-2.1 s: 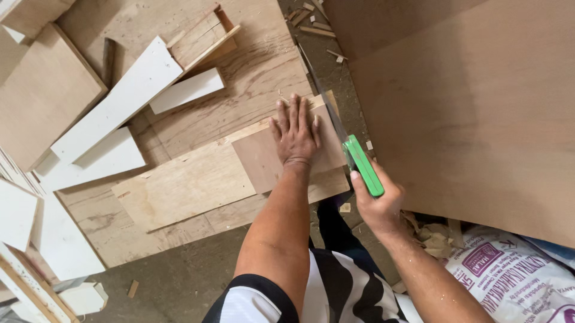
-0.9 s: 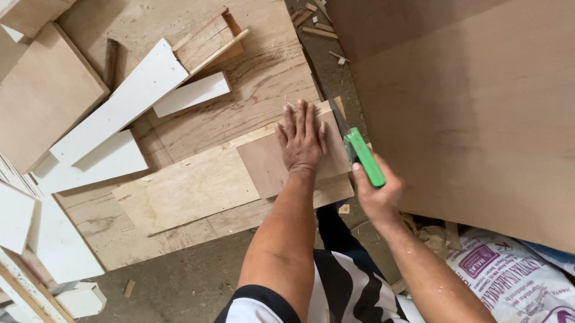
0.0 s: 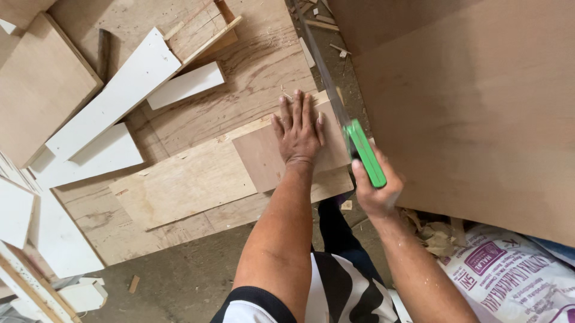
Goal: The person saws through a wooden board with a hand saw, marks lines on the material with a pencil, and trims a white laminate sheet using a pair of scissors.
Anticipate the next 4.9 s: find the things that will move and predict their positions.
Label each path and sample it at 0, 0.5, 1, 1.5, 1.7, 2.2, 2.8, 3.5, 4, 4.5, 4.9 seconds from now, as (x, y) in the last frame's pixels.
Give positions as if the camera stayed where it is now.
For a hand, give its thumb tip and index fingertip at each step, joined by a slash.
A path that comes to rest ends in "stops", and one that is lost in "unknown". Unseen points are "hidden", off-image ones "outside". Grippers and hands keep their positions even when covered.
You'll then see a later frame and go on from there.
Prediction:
hand saw with green handle: (347, 123) (385, 181) (379, 207) (378, 209) (381, 215) (375, 202) (349, 142) (352, 146) stops
right hand: (358, 161)/(370, 139) (401, 227)/(411, 206) (396, 250)/(409, 230) (393, 254)/(406, 234) (394, 261)/(408, 241) (388, 244)/(399, 222) (355, 176)/(365, 155) (362, 182)/(373, 162) (364, 183)/(376, 161) stops

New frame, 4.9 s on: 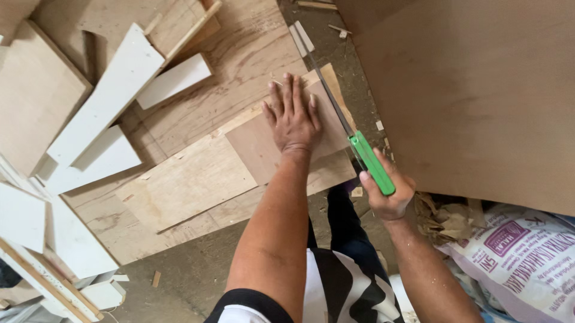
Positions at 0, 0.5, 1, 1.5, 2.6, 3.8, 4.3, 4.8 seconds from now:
hand saw with green handle: (351, 134) (348, 119) (390, 170) (388, 208) (348, 142) (386, 160) (408, 173) (429, 114)
small pinkish-brown plywood piece with a stain: (287, 133) (284, 130) (279, 135) (281, 136) (280, 135) (279, 135) (275, 148) (308, 136)
long pale plywood board: (230, 158) (230, 158) (230, 158) (230, 158) (230, 158) (230, 158) (230, 158) (246, 166)
left hand: (312, 99)/(295, 75) (309, 91)/(291, 69) (301, 98)/(283, 76) (300, 99)/(283, 78) (303, 101)/(287, 79) (298, 98)/(280, 76) (299, 147)/(264, 113) (302, 181)/(259, 150)
right hand: (366, 171)/(379, 148) (364, 163)/(382, 136) (409, 219)/(423, 196) (409, 255)/(422, 233) (358, 170)/(363, 151) (388, 193)/(403, 172) (408, 207)/(424, 187) (434, 147)/(462, 119)

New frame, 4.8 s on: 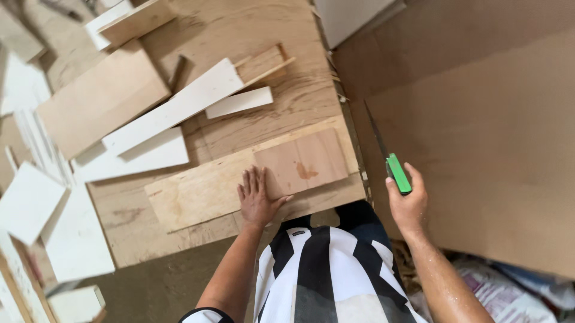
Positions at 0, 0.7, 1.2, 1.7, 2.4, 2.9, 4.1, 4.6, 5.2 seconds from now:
hand saw with green handle: (388, 156) (376, 130) (363, 144) (364, 146) (365, 145) (367, 144) (343, 134) (333, 236) (291, 265)
small pinkish-brown plywood piece with a stain: (302, 164) (308, 161) (314, 159) (317, 160) (317, 160) (318, 158) (315, 169) stops
long pale plywood board: (250, 177) (254, 177) (256, 176) (258, 177) (257, 175) (258, 175) (250, 172) (264, 181) (255, 186)
left hand: (291, 199)/(261, 168) (304, 189)/(262, 174) (311, 190)/(269, 171) (312, 189)/(270, 170) (312, 190)/(271, 168) (312, 189)/(272, 167) (289, 189)/(265, 164) (276, 196)/(260, 171) (267, 189)/(262, 168)
right hand: (390, 178)/(408, 163) (377, 149)/(388, 129) (355, 155)/(365, 139) (358, 156)/(364, 140) (358, 157)/(363, 139) (359, 156)/(364, 138) (346, 160)/(359, 141) (344, 277)/(357, 262) (293, 304)/(303, 294)

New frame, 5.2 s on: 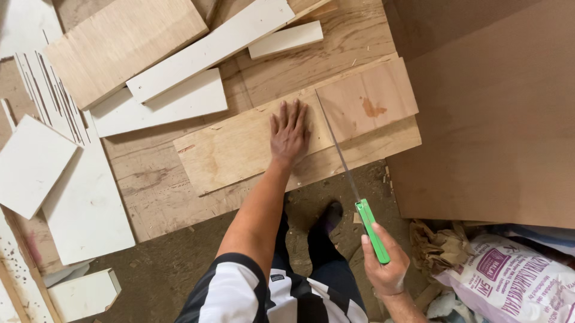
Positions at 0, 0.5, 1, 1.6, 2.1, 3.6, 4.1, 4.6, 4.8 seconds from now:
hand saw with green handle: (358, 196) (351, 187) (350, 187) (357, 192) (362, 179) (421, 78) (427, 89) (469, 101) (473, 103)
small pinkish-brown plywood piece with a stain: (367, 100) (367, 100) (367, 100) (367, 100) (367, 100) outside outside stops
long pale plywood board: (296, 126) (295, 125) (296, 124) (297, 122) (298, 120) (284, 105) (284, 105) (329, 91) (366, 71)
left hand: (310, 128)/(304, 103) (310, 126)/(305, 103) (311, 124)/(305, 102) (311, 123)/(305, 102) (312, 122)/(306, 99) (249, 58)/outside (297, 114)/(261, 76) (344, 89)/(318, 59) (381, 68)/(362, 33)
right hand: (365, 239)/(377, 224) (355, 227)/(363, 213) (353, 230)/(363, 215) (366, 232)/(376, 216) (375, 221)/(384, 206) (442, 121)/(455, 100) (446, 129)/(459, 111) (481, 146)/(499, 128) (484, 144)/(501, 126)

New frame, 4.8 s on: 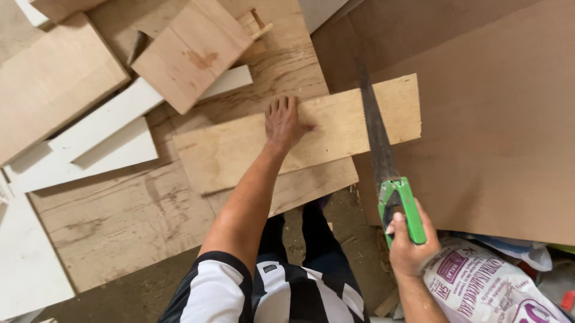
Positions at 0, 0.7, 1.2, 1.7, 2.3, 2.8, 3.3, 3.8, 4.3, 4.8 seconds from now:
hand saw with green handle: (387, 174) (372, 143) (372, 143) (371, 137) (370, 124) (373, 128) (368, 114) (365, 112) (369, 141) (386, 159)
long pale plywood board: (301, 133) (324, 131) (324, 132) (325, 132) (322, 133) (326, 132) (327, 135) (321, 132) (325, 140) (325, 137)
left hand: (315, 128)/(295, 97) (338, 121)/(324, 96) (334, 103)/(320, 85) (331, 103)/(319, 87) (328, 105)/(318, 89) (329, 106)/(319, 90) (328, 108)/(318, 92) (323, 106)/(311, 91) (327, 112)/(316, 96) (325, 111)/(313, 96)
right hand: (397, 214)/(410, 197) (384, 176)/(395, 160) (385, 174)/(395, 158) (383, 168)/(393, 151) (384, 151)/(392, 132) (381, 153)/(385, 133) (376, 135)/(377, 117) (374, 138)/(377, 115) (379, 166)/(384, 148) (404, 190)/(408, 171)

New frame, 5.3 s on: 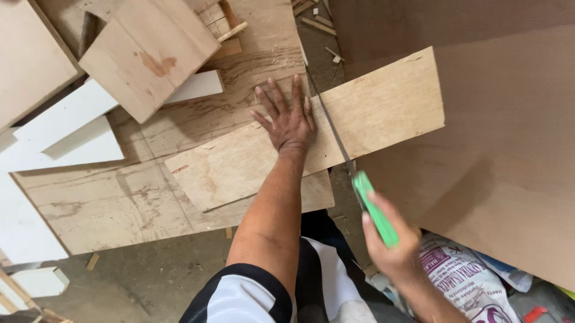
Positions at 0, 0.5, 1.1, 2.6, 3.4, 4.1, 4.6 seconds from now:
hand saw with green handle: (353, 171) (334, 125) (337, 131) (359, 146) (370, 176) (365, 163) (358, 161)
long pale plywood board: (307, 131) (304, 132) (305, 132) (305, 112) (307, 102) (304, 101) (304, 110)
left hand: (308, 99)/(296, 75) (305, 100)/(295, 76) (307, 102)/(295, 77) (303, 78)/(288, 51) (312, 65)/(300, 39) (309, 82)/(293, 61) (310, 96)/(295, 73)
right hand: (366, 213)/(373, 190) (339, 155)/(344, 127) (342, 170)/(351, 144) (368, 196)/(387, 176) (379, 219)/(394, 200) (372, 203)/(386, 180) (366, 204)/(379, 179)

